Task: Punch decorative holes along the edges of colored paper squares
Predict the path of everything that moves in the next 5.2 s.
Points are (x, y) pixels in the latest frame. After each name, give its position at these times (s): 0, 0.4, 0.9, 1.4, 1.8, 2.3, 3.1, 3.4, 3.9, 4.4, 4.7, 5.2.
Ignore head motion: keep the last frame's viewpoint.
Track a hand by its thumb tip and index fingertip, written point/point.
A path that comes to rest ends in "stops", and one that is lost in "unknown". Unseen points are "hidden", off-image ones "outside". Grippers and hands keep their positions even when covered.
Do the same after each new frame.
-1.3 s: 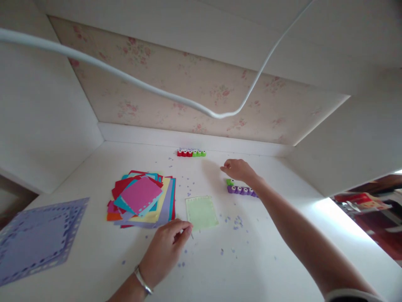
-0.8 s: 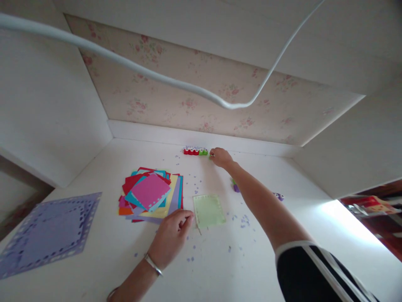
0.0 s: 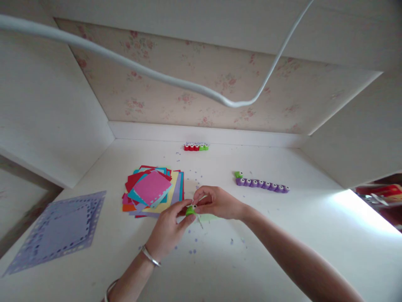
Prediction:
light green paper square: (206, 216) (211, 204) (222, 203) (219, 207) (217, 209) (217, 210) stops
right hand: (195, 211)/(194, 203) (212, 197)/(212, 179) (226, 198)/(228, 200) (225, 199)/(225, 203) (224, 201)/(223, 203) (224, 204)/(223, 205) stops

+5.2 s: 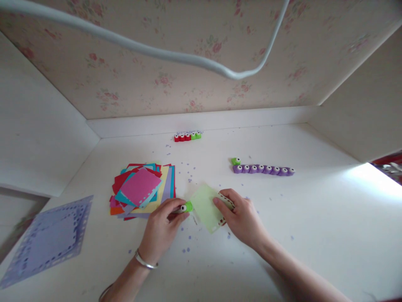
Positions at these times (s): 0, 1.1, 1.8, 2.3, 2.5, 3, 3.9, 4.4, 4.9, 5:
light green paper square: (208, 208) (206, 210) (207, 210) (206, 209) (207, 210) (205, 209) (211, 205) (213, 203) (227, 185) (238, 172)
green craft punch: (187, 207) (187, 207) (187, 206) (190, 205) (191, 205) (189, 210) (176, 210) (172, 212) (176, 214) (179, 214)
left hand: (186, 213)/(185, 205) (187, 214)/(188, 203) (189, 211)/(188, 201) (191, 201)/(191, 203) (192, 201)/(191, 205) (194, 202)/(190, 207) (182, 211)/(180, 203) (180, 212)/(180, 203) (183, 214)/(182, 206) (184, 215)/(184, 207)
right hand: (217, 199)/(217, 201) (213, 204)/(212, 198) (212, 204)/(211, 198) (212, 205)/(211, 197) (211, 205)/(211, 198) (212, 206)/(210, 197) (217, 201)/(217, 192) (217, 195)/(215, 190) (237, 176)/(231, 173) (247, 163)/(243, 163)

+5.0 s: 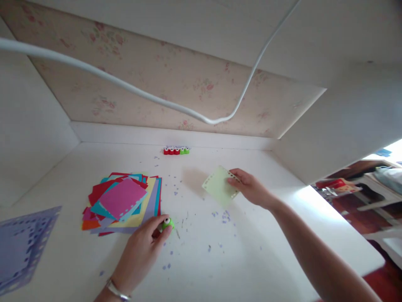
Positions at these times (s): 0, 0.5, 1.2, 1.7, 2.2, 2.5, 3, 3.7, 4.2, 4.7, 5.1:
light green paper square: (221, 186) (202, 204) (181, 232) (181, 232) (181, 232) (181, 232) (181, 232) (181, 232) (189, 225) (199, 211) (191, 217)
green craft punch: (168, 224) (165, 217) (177, 219) (215, 178) (224, 177) stops
green craft punch: (187, 151) (187, 151) (187, 151) (187, 151) (187, 151) (187, 151) (187, 154) (157, 219) (163, 223) (166, 224) (169, 224)
left hand: (170, 227)/(169, 219) (166, 222)/(164, 213) (173, 227)/(165, 209) (158, 220)/(162, 214) (158, 226)/(165, 226) (163, 228)/(169, 231) (153, 221)/(159, 223) (160, 225)/(164, 209) (163, 229)/(164, 217) (166, 230)/(168, 219) (169, 230)/(170, 218)
right hand: (229, 179)/(225, 179) (207, 195)/(207, 195) (184, 237)/(168, 228) (215, 181)/(215, 178) (224, 171)/(226, 178) (210, 161)/(208, 159) (187, 156)/(185, 155) (161, 220)/(154, 213) (193, 225)/(192, 206) (202, 208)/(203, 214) (194, 213)/(195, 221)

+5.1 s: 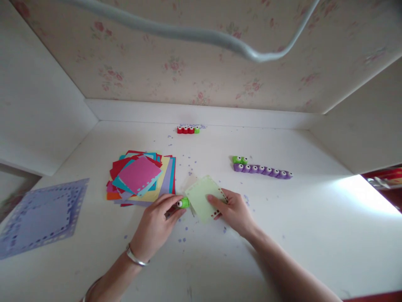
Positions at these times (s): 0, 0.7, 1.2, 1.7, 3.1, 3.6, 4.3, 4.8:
light green paper square: (205, 199) (205, 203) (204, 204) (204, 204) (203, 204) (204, 202) (202, 209) (202, 210)
green craft punch: (183, 203) (184, 202) (186, 202) (186, 201) (189, 203) (184, 203) (179, 207) (224, 179)
left hand: (183, 209)/(184, 198) (184, 208)/(185, 197) (187, 207)/(187, 197) (187, 207)/(187, 197) (191, 199)/(187, 202) (186, 200)/(183, 201) (177, 213)/(180, 202) (184, 211)/(187, 199)
right hand: (210, 196)/(210, 203) (209, 201)/(209, 208) (208, 201)/(209, 208) (208, 201)/(210, 209) (207, 202)/(211, 212) (208, 201)/(210, 208) (207, 209)/(204, 189) (232, 182)/(228, 176)

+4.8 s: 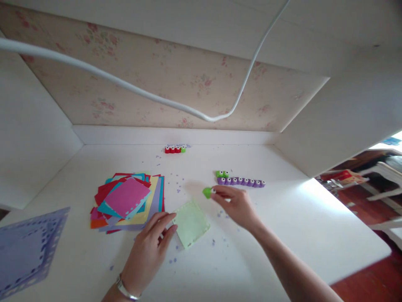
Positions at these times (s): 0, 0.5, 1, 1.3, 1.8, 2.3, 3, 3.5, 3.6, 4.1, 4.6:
light green paper square: (191, 223) (189, 223) (188, 223) (187, 223) (182, 228) (182, 228) (195, 218) (198, 220) (197, 220) (197, 223) (196, 223)
green craft punch: (208, 192) (232, 173) stops
green craft punch: (183, 149) (183, 149) (183, 149) (183, 150) (179, 181) (174, 226) (175, 221) (175, 222) (174, 222) (177, 224) (177, 225)
left hand: (174, 227)/(176, 215) (168, 226)/(174, 221) (170, 228)/(177, 225) (170, 229)/(179, 225) (165, 221)/(165, 210) (172, 231)/(177, 216) (173, 227)/(173, 217) (174, 227)/(175, 216) (174, 227)/(175, 217) (175, 229)/(177, 217) (177, 229)/(179, 217)
right hand: (215, 194)/(211, 189) (231, 172)/(233, 174) (203, 162)/(201, 160) (182, 153)/(181, 146) (180, 180)/(180, 169) (181, 219)/(182, 207) (204, 211)/(202, 211) (204, 208)/(201, 211) (204, 208)/(201, 211) (203, 210)/(200, 213) (201, 213)/(198, 216)

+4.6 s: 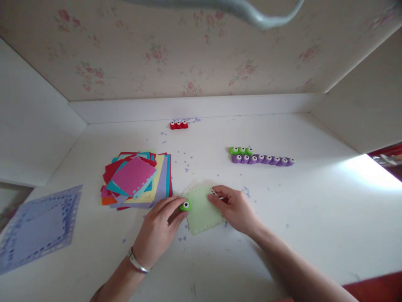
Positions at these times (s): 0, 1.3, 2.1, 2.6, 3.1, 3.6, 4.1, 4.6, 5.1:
green craft punch: (185, 206) (185, 205) (187, 204) (187, 204) (187, 203) (185, 204) (175, 209) (171, 212) (212, 192)
left hand: (185, 211)/(186, 199) (186, 212)/(186, 199) (187, 205)/(189, 202) (187, 204)/(189, 201) (189, 203)/(188, 201) (189, 203)/(186, 203) (178, 204)/(178, 204) (169, 216)/(171, 203) (183, 210)/(184, 196)
right hand: (211, 195)/(208, 198) (212, 195)/(209, 196) (211, 194)/(209, 194) (211, 194)/(208, 194) (211, 194)/(208, 195) (211, 194)/(207, 196) (213, 194)/(210, 197) (214, 194)/(211, 183) (219, 192)/(211, 185)

